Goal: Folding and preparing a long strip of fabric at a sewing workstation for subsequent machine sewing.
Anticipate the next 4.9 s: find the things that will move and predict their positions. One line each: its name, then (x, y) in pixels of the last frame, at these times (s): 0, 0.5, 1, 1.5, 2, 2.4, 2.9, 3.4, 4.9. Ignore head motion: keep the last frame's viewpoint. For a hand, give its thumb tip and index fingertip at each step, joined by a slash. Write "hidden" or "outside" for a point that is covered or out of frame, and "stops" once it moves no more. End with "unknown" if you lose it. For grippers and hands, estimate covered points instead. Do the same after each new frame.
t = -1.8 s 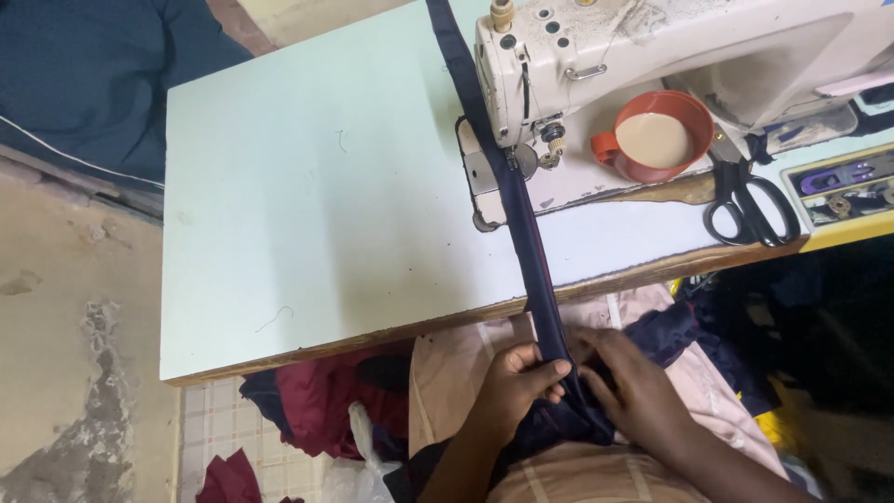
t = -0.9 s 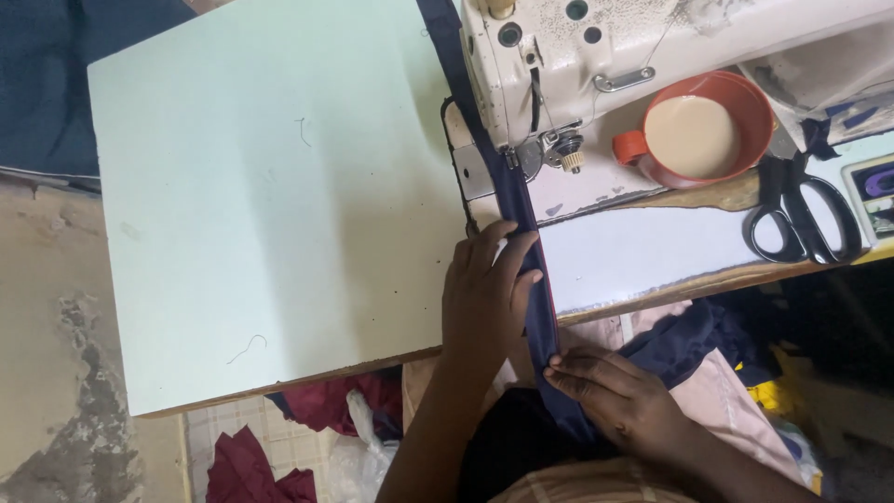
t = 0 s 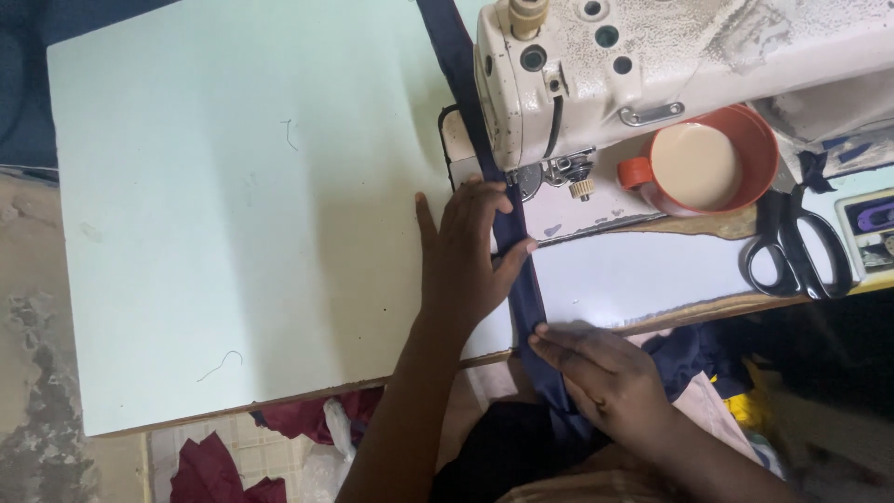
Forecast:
long navy fabric strip with red edging: (525, 291) (518, 264) (527, 300) (544, 349) (555, 352) (546, 340) (518, 315) (531, 285) (501, 299)
left hand: (525, 245)/(506, 212) (507, 192)/(484, 110) (535, 356)/(513, 391) (590, 463)/(560, 442) (601, 474)/(601, 465) (590, 462)/(580, 463) (516, 318)/(502, 271) (540, 306)/(523, 251) (479, 404)/(477, 404)
right hand: (562, 362)/(532, 344) (530, 259)/(514, 248) (588, 368)/(590, 367) (567, 462)/(590, 481) (616, 479)/(594, 466) (598, 481)/(572, 442) (602, 465)/(583, 436) (575, 397)/(551, 376) (680, 281)/(673, 268)

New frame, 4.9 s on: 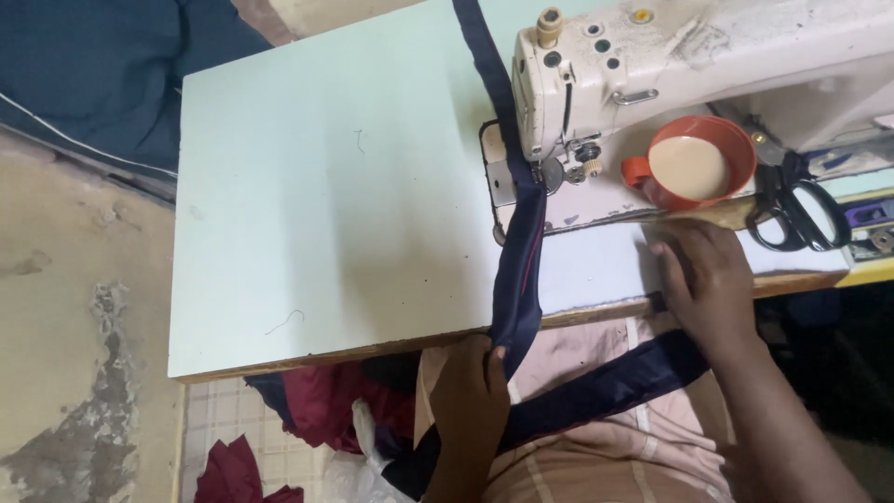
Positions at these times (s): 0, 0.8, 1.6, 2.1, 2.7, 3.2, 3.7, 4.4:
long navy fabric strip with red edging: (520, 268) (545, 286) (547, 304) (549, 307) (544, 265) (542, 263) (539, 273) (537, 252)
left hand: (497, 355)/(495, 358) (565, 365)/(562, 380) (582, 413)/(569, 415) (587, 419)/(588, 417) (555, 276)/(560, 273) (544, 284)/(515, 241) (543, 240)/(539, 239) (536, 214)/(529, 196)
right hand: (666, 246)/(661, 237) (602, 404)/(580, 406) (592, 442)/(579, 467) (595, 443)/(567, 451) (603, 408)/(577, 377) (583, 406)/(563, 382) (573, 434)/(554, 387) (573, 340)/(553, 319)

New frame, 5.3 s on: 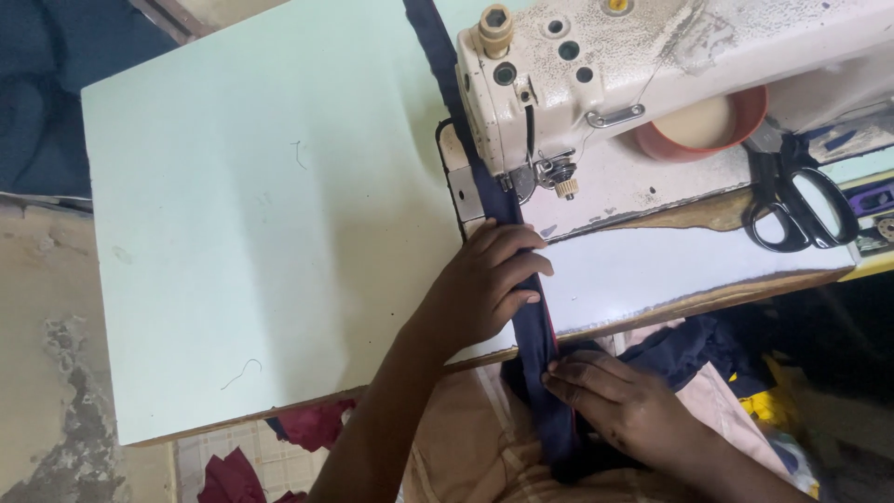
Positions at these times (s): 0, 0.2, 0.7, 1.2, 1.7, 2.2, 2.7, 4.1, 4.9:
long navy fabric strip with red edging: (529, 310) (524, 279) (523, 284) (516, 255) (511, 258) (515, 303) (534, 311) (523, 269) (526, 290)
left hand: (530, 295)/(541, 292) (534, 296)/(527, 250) (547, 297)/(531, 248) (524, 212)/(493, 188) (535, 227)/(492, 156) (554, 410)/(553, 390) (583, 438)/(582, 433) (544, 285)/(528, 244) (531, 261)/(521, 249)
right hand: (571, 402)/(546, 380) (567, 407)/(544, 379) (557, 397)/(536, 373) (541, 302)/(519, 283) (552, 296)/(526, 275) (582, 409)/(571, 403) (582, 438)/(558, 453) (558, 426)/(556, 417) (552, 416)/(546, 398)

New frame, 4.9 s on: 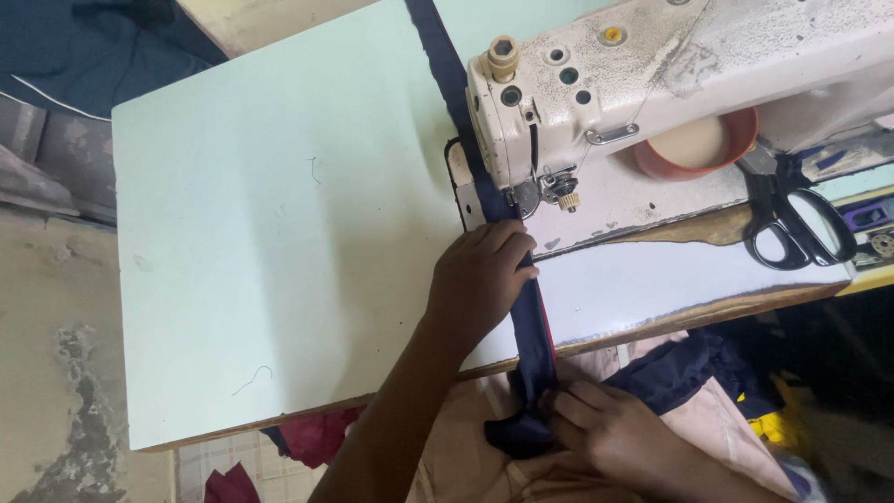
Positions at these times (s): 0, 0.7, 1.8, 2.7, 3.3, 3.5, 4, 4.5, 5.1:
long navy fabric strip with red edging: (528, 300) (524, 296) (529, 299) (521, 285) (507, 275) (523, 309) (532, 343) (548, 340) (540, 311)
left hand: (533, 272)/(523, 261) (526, 259)/(508, 235) (532, 253)/(527, 262) (525, 237)/(515, 208) (506, 285)/(488, 283) (525, 355)/(516, 360) (584, 444)/(579, 438) (589, 442)/(593, 429) (539, 325)/(539, 347)
right hand: (555, 423)/(548, 407) (557, 396)/(537, 377) (566, 379)/(542, 362) (548, 344)/(524, 324) (579, 368)/(576, 365) (527, 396)/(543, 410) (583, 455)/(586, 445) (599, 479)/(573, 479) (598, 441)/(578, 417)

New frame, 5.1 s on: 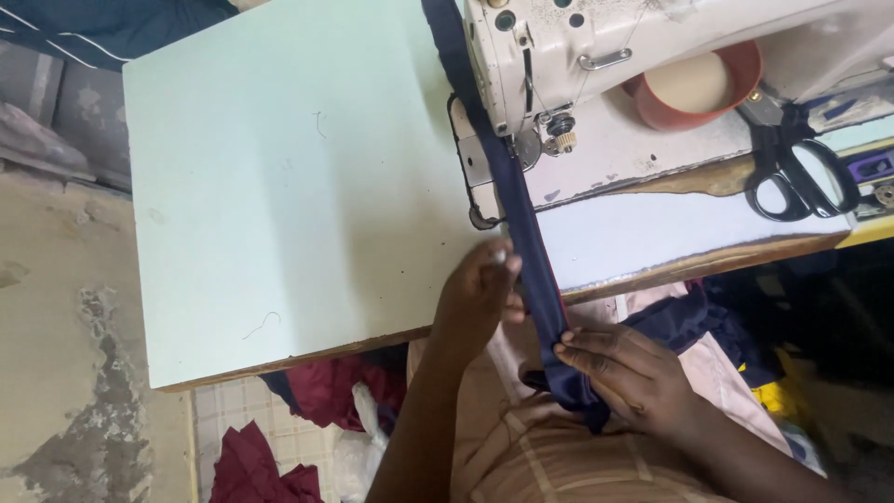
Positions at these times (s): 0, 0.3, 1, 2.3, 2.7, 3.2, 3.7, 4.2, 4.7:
long navy fabric strip with red edging: (529, 254) (523, 253) (521, 244) (498, 173) (514, 218) (536, 265) (542, 282) (537, 270) (529, 253)
left hand: (527, 266)/(528, 290) (515, 237)/(494, 197) (538, 257)/(525, 210) (431, 10)/outside (422, 175)/(415, 149) (577, 342)/(565, 344) (577, 370)/(566, 372) (576, 385)/(584, 387) (517, 252)/(517, 239)
right hand: (580, 376)/(562, 353) (575, 372)/(556, 351) (556, 365)/(537, 346) (509, 211)/(495, 203) (561, 315)/(550, 312) (583, 364)/(588, 343) (600, 397)/(592, 391) (587, 400)/(567, 402) (582, 371)/(560, 346)

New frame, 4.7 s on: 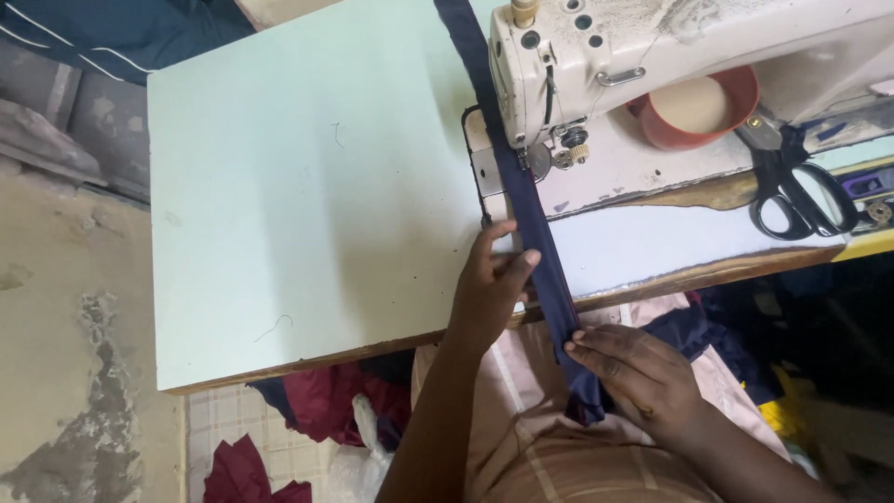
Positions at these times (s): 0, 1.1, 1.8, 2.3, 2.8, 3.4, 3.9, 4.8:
long navy fabric strip with red edging: (543, 260) (531, 222) (552, 201) (594, 246) (708, 209) (560, 294) (562, 296) (551, 275)
left hand: (532, 259)/(529, 248) (535, 232)/(527, 194) (502, 151)/(486, 111) (505, 367)/(585, 334) outside/(381, 479) (603, 367)/(569, 348) (602, 402)/(602, 396) (544, 254)/(517, 212)
right hand: (595, 374)/(574, 349) (570, 310)/(549, 294) (564, 213)/(549, 188) (639, 349)/(593, 332) (819, 256)/(809, 230) (623, 365)/(613, 347) (620, 418)/(595, 411) (608, 392)/(598, 374)

